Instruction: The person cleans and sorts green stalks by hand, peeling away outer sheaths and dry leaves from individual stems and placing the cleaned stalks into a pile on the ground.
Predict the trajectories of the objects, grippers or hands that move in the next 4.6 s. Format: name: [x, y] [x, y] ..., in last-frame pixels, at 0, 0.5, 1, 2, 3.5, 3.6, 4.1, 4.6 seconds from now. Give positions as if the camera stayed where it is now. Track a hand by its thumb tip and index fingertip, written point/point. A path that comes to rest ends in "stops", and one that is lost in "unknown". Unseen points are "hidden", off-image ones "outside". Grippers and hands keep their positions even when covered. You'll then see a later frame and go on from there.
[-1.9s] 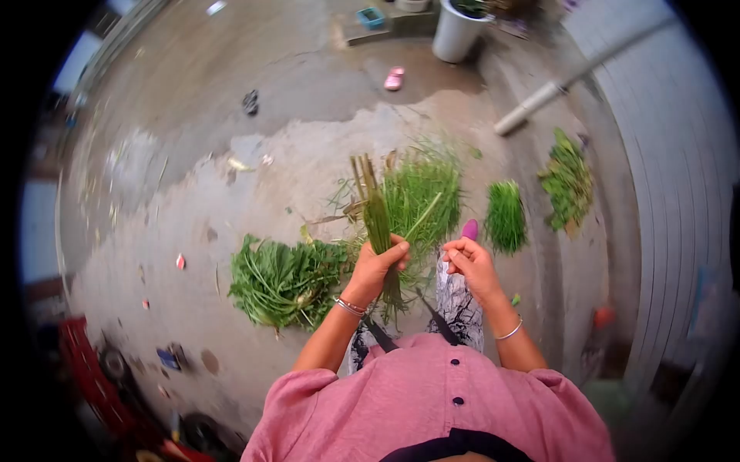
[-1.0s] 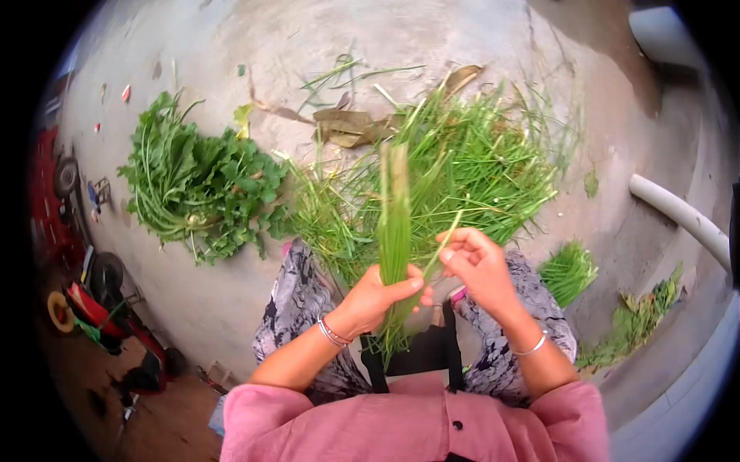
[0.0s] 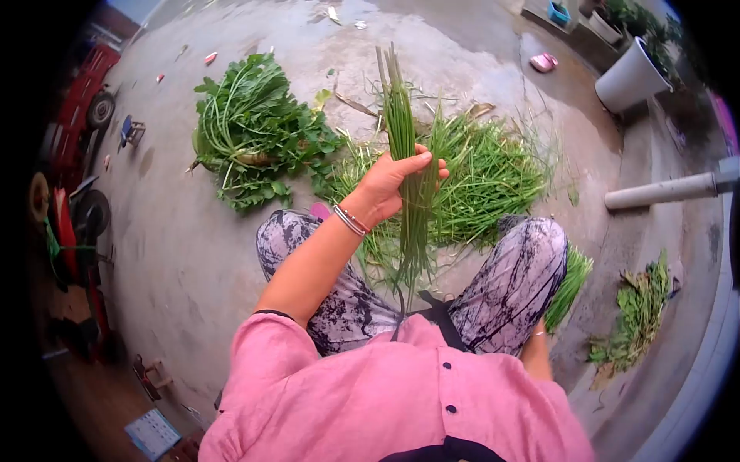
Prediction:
large bundle of green stalks: [408, 167] [413, 152] [412, 152] [439, 151] [473, 152] [465, 151] [437, 125] [467, 141]
left hand: [428, 156]/[428, 151] [429, 140]/[430, 137] [426, 138]/[428, 137] [457, 143]/[458, 142] [394, 174]/[386, 127] [278, 162]/[282, 149] [327, 274]/[328, 274] [324, 275]/[327, 274]
right hand: [521, 289]/[517, 288] [505, 300]/[499, 300] [496, 273]/[490, 273] [512, 301]/[508, 301] [474, 120]/[467, 126] [458, 121]/[453, 128] [422, 107]/[421, 118] [456, 122]/[454, 132]

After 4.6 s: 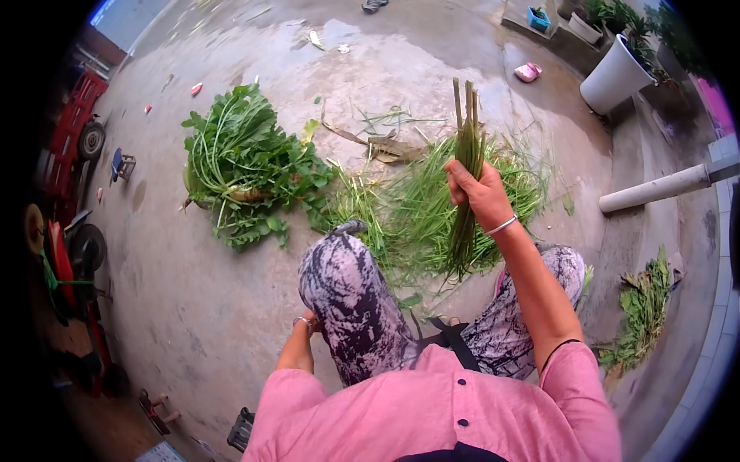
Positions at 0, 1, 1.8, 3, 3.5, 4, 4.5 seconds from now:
large bundle of green stalks: [466, 179] [525, 198] [452, 143] [406, 139] [455, 158] [419, 143] [370, 128]
small bunch of peeled green stalks: hidden hidden hidden [517, 131] [503, 134] [516, 135] [533, 132]
left hand: [329, 310]/[332, 309] [245, 286]/[246, 287] [466, 157]/[460, 147] [421, 135]/[422, 139] [482, 169]/[475, 160] [443, 143]/[440, 146] [390, 106]/[391, 109]
right hand: [454, 162]/[453, 171] [525, 168]/[511, 172] [444, 119]/[432, 127] [538, 95]/[525, 101] [524, 98]/[513, 108] [535, 98]/[529, 112] [562, 98]/[553, 111]

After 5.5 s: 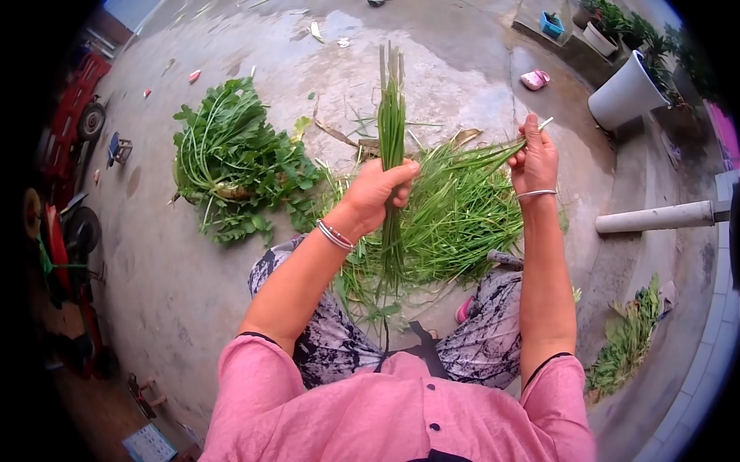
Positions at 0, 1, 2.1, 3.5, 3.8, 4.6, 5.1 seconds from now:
large bundle of green stalks: [392, 173] [426, 189] [350, 154] [383, 171] [410, 180] [414, 178] [388, 182]
small bunch of peeled green stalks: [499, 154] [495, 150] [555, 161] [519, 158] [483, 174] [488, 191] [519, 185]
left hand: [416, 167]/[413, 172] [449, 206]/[449, 203] [380, 149]/[376, 146] [406, 172]/[408, 174] [435, 180]/[437, 182] [427, 171]/[439, 177] [408, 184]/[406, 185]
right hand: [533, 116]/[524, 130] [539, 114]/[528, 127] [623, 153]/[607, 154] [556, 131]/[533, 133] [501, 129]/[484, 143] [471, 139]/[471, 140] [526, 125]/[527, 127]

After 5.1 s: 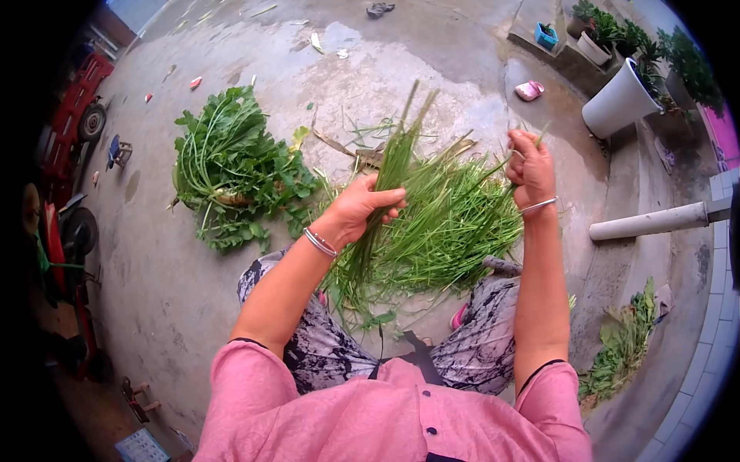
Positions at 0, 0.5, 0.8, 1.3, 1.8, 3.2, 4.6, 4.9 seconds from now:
large bundle of green stalks: [383, 188] [378, 196] [361, 183] [292, 165] [311, 159] [387, 179] [395, 187] [390, 183]
small bunch of peeled green stalks: [509, 191] [448, 206] [471, 186] [534, 185] [536, 182] [457, 213] [452, 200] [453, 208]
left hand: [402, 190]/[400, 191] [396, 196]/[396, 193] [375, 180]/[379, 179] [304, 147]/[311, 148] [326, 150]/[329, 145] [414, 182]/[414, 181] [415, 184]/[421, 189] [414, 180]/[418, 186]
right hand: [515, 133]/[516, 134] [418, 166]/[417, 159] [465, 139]/[456, 143] [563, 137]/[551, 138] [562, 139]/[553, 143] [430, 160]/[428, 153] [431, 160]/[420, 162] [421, 173]/[420, 175]

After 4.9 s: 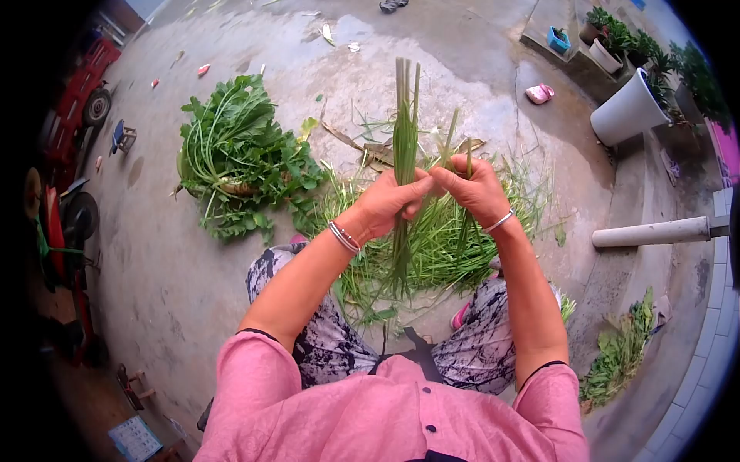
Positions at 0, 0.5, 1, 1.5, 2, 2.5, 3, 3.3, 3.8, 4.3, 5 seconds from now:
large bundle of green stalks: [405, 180] [391, 182] [329, 173] [383, 166] [395, 170] [315, 139] [295, 146] [310, 144] [418, 195] [399, 175] [322, 157]
small bunch of peeled green stalks: [466, 208] [498, 205] [500, 205] [446, 231] [448, 215] [488, 202] [524, 179] [524, 178] [497, 172] [482, 172] [533, 176]
left hand: [429, 178]/[432, 184] [413, 191]/[408, 199] [350, 173]/[346, 166] [416, 181]/[418, 177] [415, 171]/[408, 174] [344, 128]/[340, 129] [320, 136]/[318, 133] [337, 139]/[338, 138] [444, 206]/[442, 211] [428, 179]/[426, 183] [346, 139]/[343, 138]
right hand: [437, 172]/[434, 173] [494, 144]/[490, 153] [501, 154]/[486, 155] [419, 195]/[420, 212] [421, 196]/[423, 190] [487, 152]/[478, 159] [559, 143]/[551, 140] [565, 146]/[560, 143] [543, 140]/[536, 137] [538, 134]/[530, 132] [607, 157]/[596, 145]

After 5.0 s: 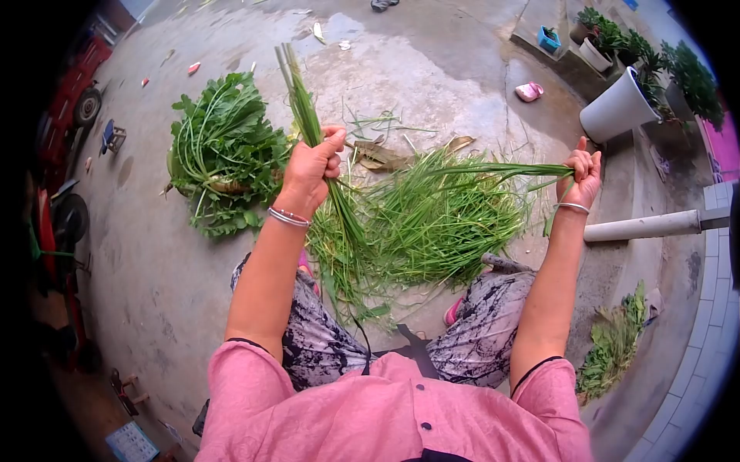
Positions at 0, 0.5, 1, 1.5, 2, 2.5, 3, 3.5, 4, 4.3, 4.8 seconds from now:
large bundle of green stalks: [317, 150] [374, 167] [412, 184] [404, 180] [403, 174] [390, 174] [289, 146] [392, 172] [371, 172] [357, 184] [326, 197]
small bunch of peeled green stalks: [526, 170] [496, 190] [461, 201] [469, 197] [460, 202] [482, 190] [535, 183] [465, 199] [478, 175] [459, 179] [453, 172]
left hand: [342, 132]/[338, 131] [402, 166]/[407, 170] [431, 184]/[441, 188] [419, 172]/[426, 171] [417, 164]/[422, 158] [409, 174]/[408, 165] [307, 129]/[299, 131] [424, 171]/[421, 170] [399, 167]/[401, 171] [381, 177]/[390, 184] [351, 188]/[363, 193]
right hand: [599, 151]/[587, 139] [543, 127]/[529, 117] [432, 159]/[428, 155] [443, 154]/[440, 152] [430, 158]/[428, 158] [486, 127]/[483, 128] [561, 135]/[555, 135] [450, 147]/[449, 153] [463, 120]/[460, 122] [430, 132]/[427, 130] [431, 108]/[435, 110]

